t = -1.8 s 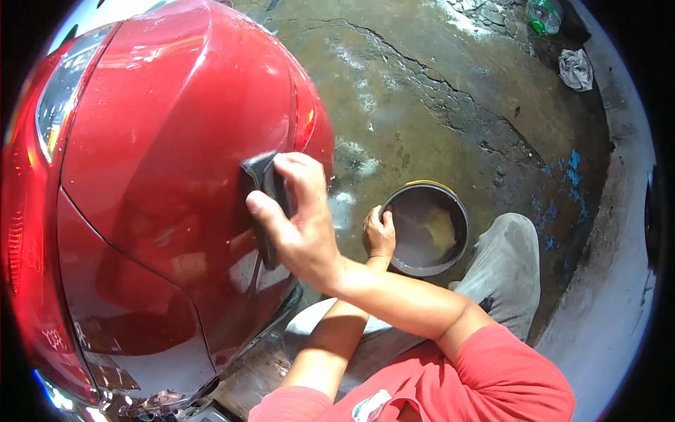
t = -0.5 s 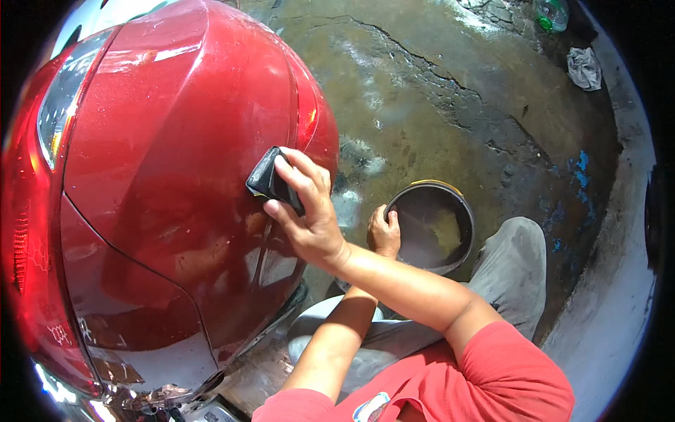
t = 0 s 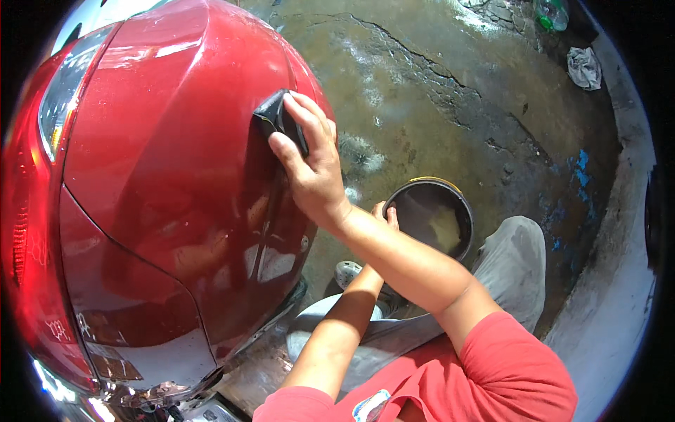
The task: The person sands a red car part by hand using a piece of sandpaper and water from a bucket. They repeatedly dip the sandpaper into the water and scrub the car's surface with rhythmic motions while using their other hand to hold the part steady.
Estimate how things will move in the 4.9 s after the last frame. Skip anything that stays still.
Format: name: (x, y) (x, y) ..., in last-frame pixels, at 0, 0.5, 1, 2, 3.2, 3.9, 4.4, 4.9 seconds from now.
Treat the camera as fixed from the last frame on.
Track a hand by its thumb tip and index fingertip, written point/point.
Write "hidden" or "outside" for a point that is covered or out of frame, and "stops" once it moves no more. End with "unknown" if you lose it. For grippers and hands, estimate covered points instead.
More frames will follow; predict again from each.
black sandpaper-wrapped sanding block: (282, 124) (266, 158) (258, 183) (412, 225) (263, 134) (288, 69) (268, 64) (259, 145)
right hand: (259, 160)/(272, 114) (252, 168)/(279, 130) (253, 171)/(280, 140) (389, 221)/(396, 206) (275, 143)/(295, 111) (273, 69)/(285, 56) (257, 65)/(268, 49) (250, 137)/(271, 104)

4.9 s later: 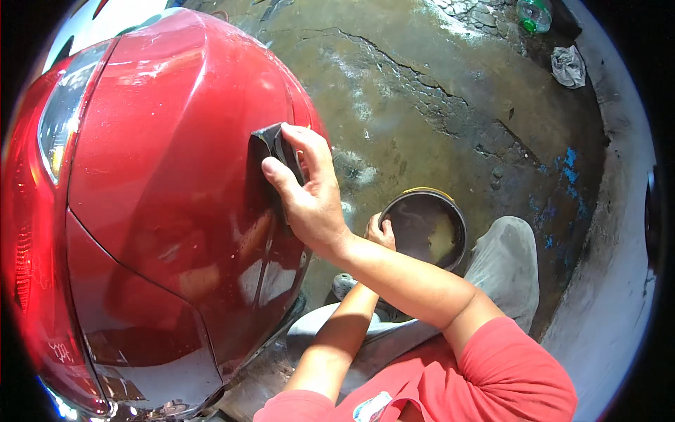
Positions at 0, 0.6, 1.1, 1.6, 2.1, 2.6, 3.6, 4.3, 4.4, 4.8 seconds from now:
black sandpaper-wrapped sanding block: (278, 158) (298, 146) (341, 141) (379, 163) (378, 182) (411, 263) (243, 154) (237, 151) (240, 133) (240, 115)
left hand: (387, 219)/(385, 216) (394, 219)/(390, 215) (391, 217)/(378, 210) (363, 170)/(369, 160) (385, 169)/(357, 161) (406, 257)/(399, 247) (272, 159)/(292, 127) (263, 161)/(288, 126) (267, 150)/(289, 117) (270, 135)/(287, 105)
right hand: (270, 151)/(289, 120) (290, 139)/(305, 119) (339, 127)/(355, 107) (382, 172)/(379, 148) (405, 150)/(400, 115) (403, 176)/(398, 168) (390, 192)/(401, 190) stops

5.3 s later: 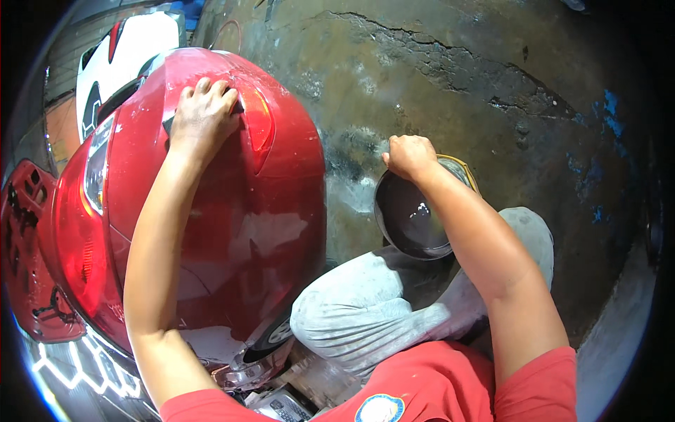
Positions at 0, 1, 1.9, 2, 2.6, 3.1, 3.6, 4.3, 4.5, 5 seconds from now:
black sandpaper-wrapped sanding block: (204, 115) (199, 144) (207, 126) (214, 150) (202, 112) (319, 134) (388, 95) (384, 119) stops
left hand: (233, 122)/(234, 101) (225, 152)/(233, 123) (234, 141)/(239, 118) (239, 148)/(244, 124) (235, 113)/(232, 100) (332, 138)/(307, 114) (417, 206)/(413, 208) (261, 201)/(240, 159) (268, 163)/(242, 120) (274, 167)/(243, 123)
right hand: (390, 156)/(403, 153) (396, 158)/(407, 153) (392, 157)/(404, 146) (396, 158)/(407, 147) (388, 155)/(400, 143) (353, 126)/(352, 126) (386, 91)/(389, 101) (385, 121)/(394, 125) stops

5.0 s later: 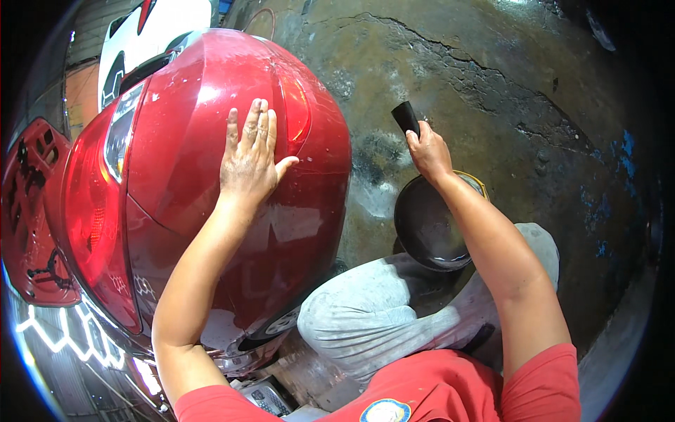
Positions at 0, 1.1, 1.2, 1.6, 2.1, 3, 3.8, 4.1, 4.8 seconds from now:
black sandpaper-wrapped sanding block: (408, 123) (399, 129) (392, 120) (381, 145) (379, 140) (370, 138) (434, 167) (291, 134) (283, 150)
left hand: (296, 160)/(270, 112) (334, 226)/(319, 191) (365, 198)/(349, 170) (376, 137)/(383, 150) (310, 151)/(282, 115) (294, 203)/(272, 158) (422, 188)/(417, 172) (424, 191)/(414, 177) (416, 200)/(410, 182)
right hand: (410, 130)/(418, 132) (400, 123)/(408, 116) (394, 114)/(396, 110) (382, 153)/(372, 118) (364, 142)/(390, 107) (360, 140)/(381, 108) (428, 178)/(436, 169) (298, 149)/(299, 118) (285, 171)/(273, 143)

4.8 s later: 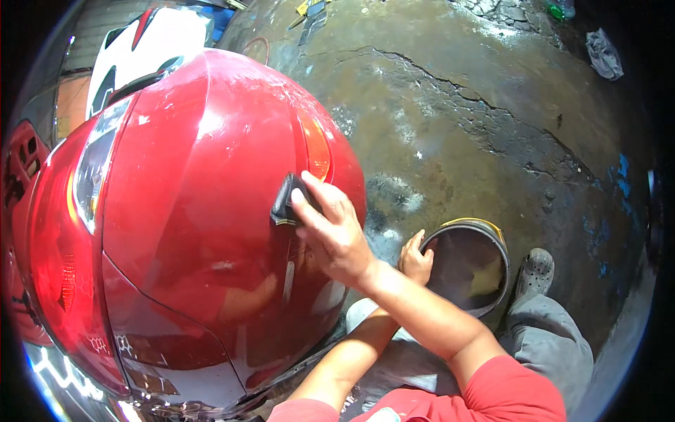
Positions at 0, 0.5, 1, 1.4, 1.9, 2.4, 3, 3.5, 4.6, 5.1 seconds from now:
black sandpaper-wrapped sanding block: (295, 202) (289, 185) (287, 161) (282, 161) (305, 202) (279, 144) (265, 147) (294, 150) (289, 174) (304, 128)
right hand: (295, 228)/(285, 193) (300, 206)/(290, 172) (295, 196)/(286, 161) (291, 189)/(290, 153) (291, 201)/(304, 169) (278, 144)/(291, 126) (269, 146)/(281, 122) (286, 186)/(287, 150) (305, 185)/(291, 158) (311, 159)/(304, 127)

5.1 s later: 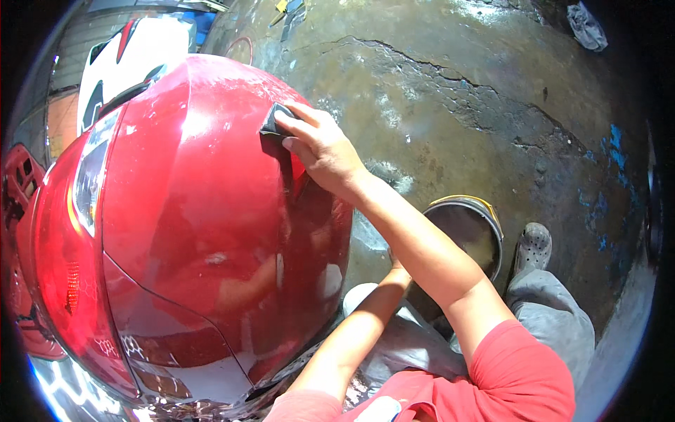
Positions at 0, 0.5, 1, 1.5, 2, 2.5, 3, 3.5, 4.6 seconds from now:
black sandpaper-wrapped sanding block: (281, 124) (254, 165) (263, 188) (262, 114) (241, 89) (364, 109) (373, 85) (395, 82) (367, 112)
left hand: (425, 231)/(414, 212) (411, 229)/(402, 213) (412, 227)/(402, 210) (417, 228)/(405, 209) (423, 240)/(425, 228) (403, 230)/(372, 200) (275, 199)/(251, 139) (289, 187)/(258, 127) (294, 304)/(272, 257)
right hand: (290, 153)/(280, 123) (274, 185)/(266, 157) (253, 204)/(258, 170) (242, 133)/(255, 115) (233, 101)/(245, 87) (362, 93)/(382, 76) (401, 57)/(400, 57) (420, 53)/(419, 54) (376, 89)/(407, 78)

